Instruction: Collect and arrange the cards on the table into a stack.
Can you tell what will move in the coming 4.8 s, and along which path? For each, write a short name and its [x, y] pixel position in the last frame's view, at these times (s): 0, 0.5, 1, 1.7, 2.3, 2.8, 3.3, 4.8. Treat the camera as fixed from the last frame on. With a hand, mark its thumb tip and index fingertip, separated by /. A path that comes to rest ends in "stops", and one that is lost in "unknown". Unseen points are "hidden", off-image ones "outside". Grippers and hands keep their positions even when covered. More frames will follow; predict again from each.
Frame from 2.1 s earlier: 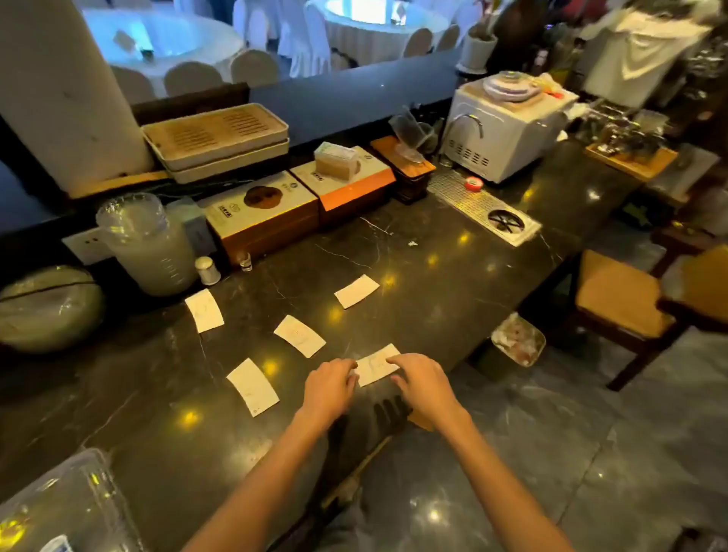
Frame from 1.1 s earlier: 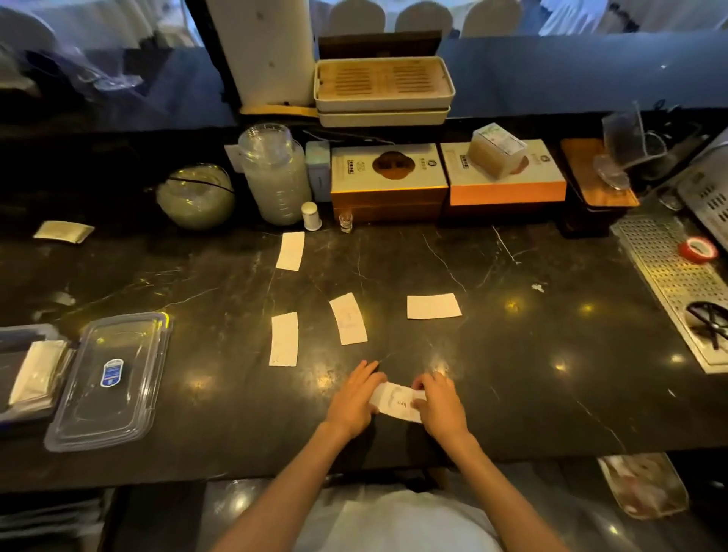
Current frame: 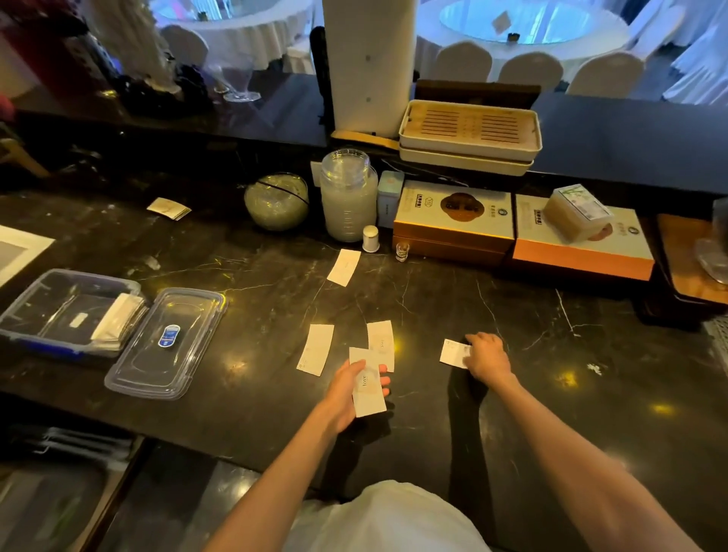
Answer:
white card stack: [366, 381] [355, 382] [308, 363] [226, 351] [241, 362] [284, 359] [283, 373] [287, 319]
white card: [464, 355] [426, 360] [316, 356] hidden hidden hidden hidden hidden
white card: [316, 348] [316, 348] [315, 348] [314, 348] [253, 360] hidden hidden hidden
left hand: [368, 362]/[373, 359] [355, 361]/[361, 365] [306, 347]/[314, 340] [230, 340]/[240, 328] [256, 320]/[275, 356] [291, 349]/[299, 333] [286, 345]/[291, 353] [287, 296]/[303, 295]
right hand: [470, 355]/[471, 333] [432, 355]/[438, 352] [312, 357]/[320, 358] [301, 361]/[333, 361] [265, 337]/[259, 333] [364, 329]/[384, 326] [364, 356]/[385, 349] [348, 283]/[331, 260]

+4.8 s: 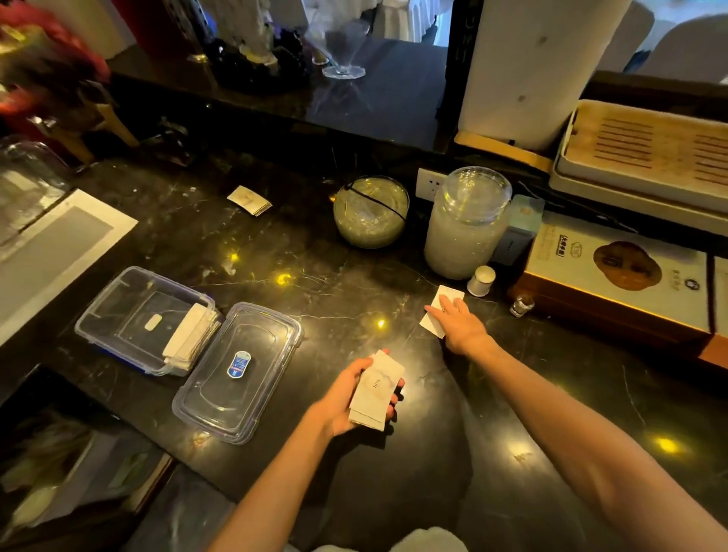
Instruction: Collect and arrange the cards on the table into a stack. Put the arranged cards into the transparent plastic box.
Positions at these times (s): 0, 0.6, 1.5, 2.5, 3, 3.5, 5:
white card stack: [375, 390] [366, 433] [296, 470] [54, 469] outside [5, 409] [200, 222]
white card: [441, 311] [451, 398] hidden hidden hidden hidden hidden
left hand: [379, 361]/[398, 359] [366, 393]/[388, 413] [266, 439]/[300, 427] unknown
right hand: [448, 339]/[428, 303] [457, 414]/[464, 391] [285, 486]/[308, 465] [50, 477]/[65, 437] outside outside [202, 231]/[205, 219]

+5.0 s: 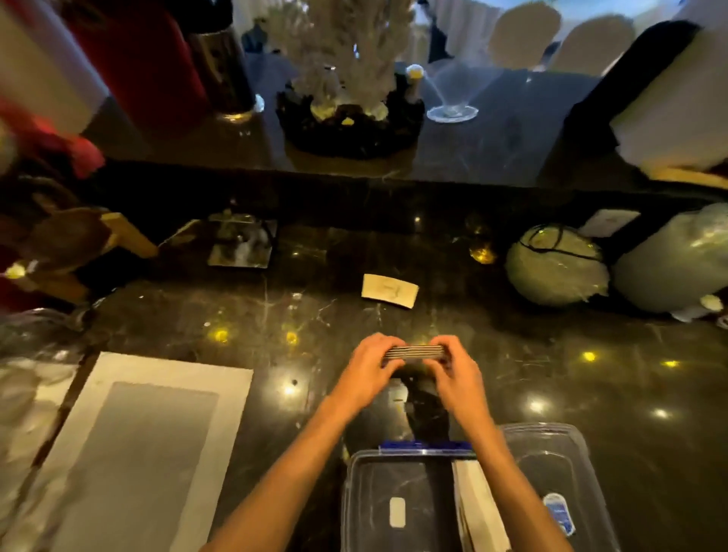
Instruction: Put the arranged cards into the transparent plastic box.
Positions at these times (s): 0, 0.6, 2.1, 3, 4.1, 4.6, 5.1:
white card stack: [414, 353] [392, 346] [391, 293] [395, 303] [388, 306] [387, 374] [372, 389]
left hand: [400, 364]/[402, 348] [383, 357]/[384, 333] [376, 288]/[374, 273] [376, 315]/[385, 283] [373, 318]/[381, 293] [363, 389]/[371, 353] [383, 405]/[366, 368]
right hand: [425, 365]/[427, 347] [405, 365]/[405, 326] [408, 296]/[417, 284] [402, 320]/[409, 286] [404, 318]/[404, 292] [394, 391]/[392, 363] [373, 366]/[379, 332]

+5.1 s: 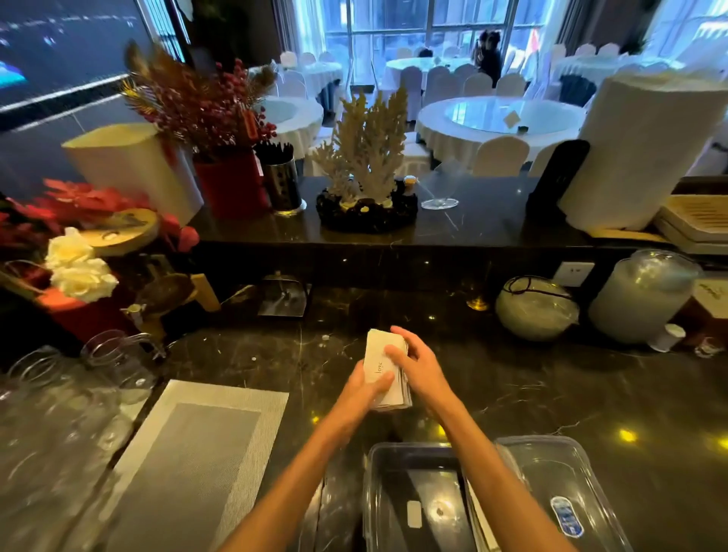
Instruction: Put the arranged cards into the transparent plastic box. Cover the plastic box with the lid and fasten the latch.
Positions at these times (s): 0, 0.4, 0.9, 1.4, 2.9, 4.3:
white card stack: [387, 369] [395, 412] [392, 426] [414, 508] [390, 507] hidden
transparent plastic box with blue latches: [435, 504] [435, 504] [435, 504] [453, 510] [454, 507] [445, 519]
transparent lid with blue sticker: [564, 512] [564, 512] [564, 512] [564, 512] [564, 512] [546, 511]
left hand: [395, 376]/[382, 357] [406, 423]/[388, 399] [402, 433]/[376, 404] [398, 510]/[376, 458] [396, 514]/[353, 457] [543, 457]/[530, 447]
right hand: [386, 348]/[390, 328] [409, 378]/[380, 396] [389, 409]/[389, 402] [411, 496]/[412, 483] [387, 524]/[385, 524] outside

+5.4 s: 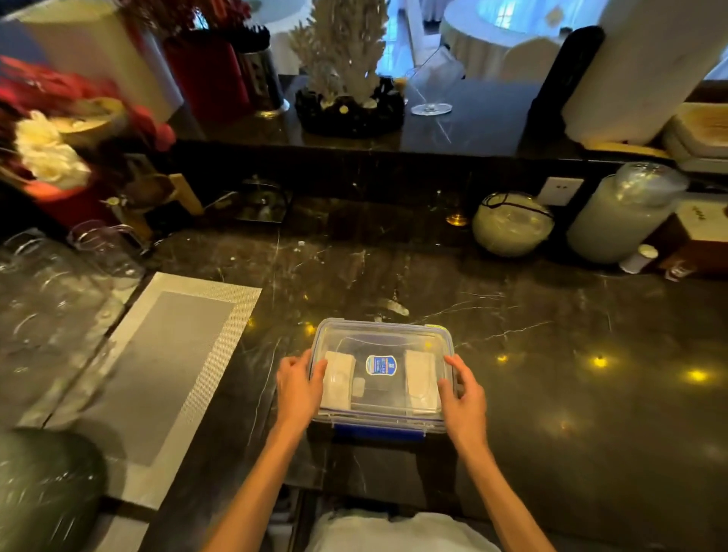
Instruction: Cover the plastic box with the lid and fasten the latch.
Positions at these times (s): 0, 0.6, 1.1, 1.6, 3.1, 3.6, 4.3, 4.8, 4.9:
left hand: [321, 360]/[314, 350] [323, 368]/[315, 359] [324, 370]/[316, 358] [325, 369]/[317, 337] [384, 333]/[394, 320] [355, 443]/[357, 400] [345, 437]/[354, 397] [342, 431]/[354, 401] [341, 429]/[355, 402]
right hand: [444, 379]/[447, 355] [443, 389]/[445, 365] [440, 390]/[440, 364] [432, 363]/[442, 348] [400, 352]/[424, 328] [403, 456]/[419, 404] [409, 451]/[421, 403] [410, 438]/[421, 402] [411, 436]/[421, 402]

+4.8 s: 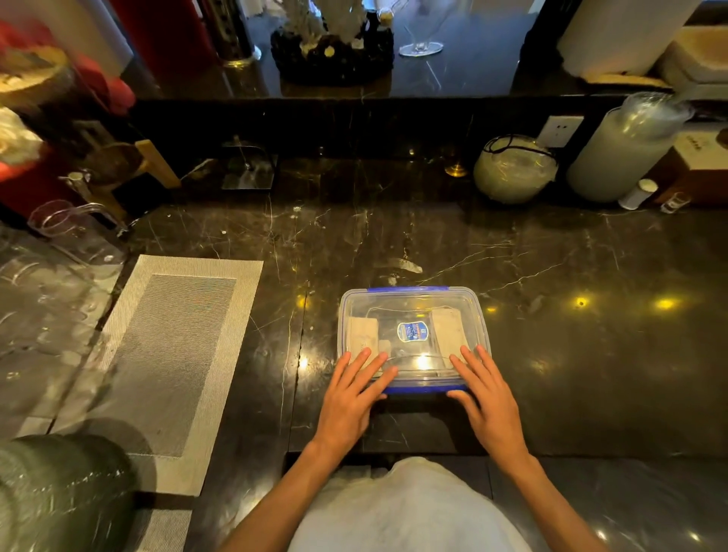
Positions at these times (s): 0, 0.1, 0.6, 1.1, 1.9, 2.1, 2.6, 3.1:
transparent plastic box with blue latches: [413, 345] [413, 345] [413, 345] [403, 330] [398, 314] [394, 291] [382, 223] [372, 167]
transparent lid with blue sticker: [413, 333] [413, 333] [413, 333] [404, 319] [398, 305] [393, 281] [382, 214] [371, 158]
left hand: [379, 393]/[390, 362] [378, 392]/[391, 363] [368, 372]/[359, 335] [348, 338]/[349, 328] [393, 322]/[379, 288] [386, 298]/[374, 265] [363, 231]/[363, 210] [354, 172]/[354, 152]
right hand: [451, 390]/[455, 355] [451, 388]/[455, 355] [463, 378]/[463, 347] [469, 352]/[463, 340] [423, 320]/[429, 290] [416, 296]/[423, 269] [402, 229]/[408, 205] [388, 169]/[394, 152]

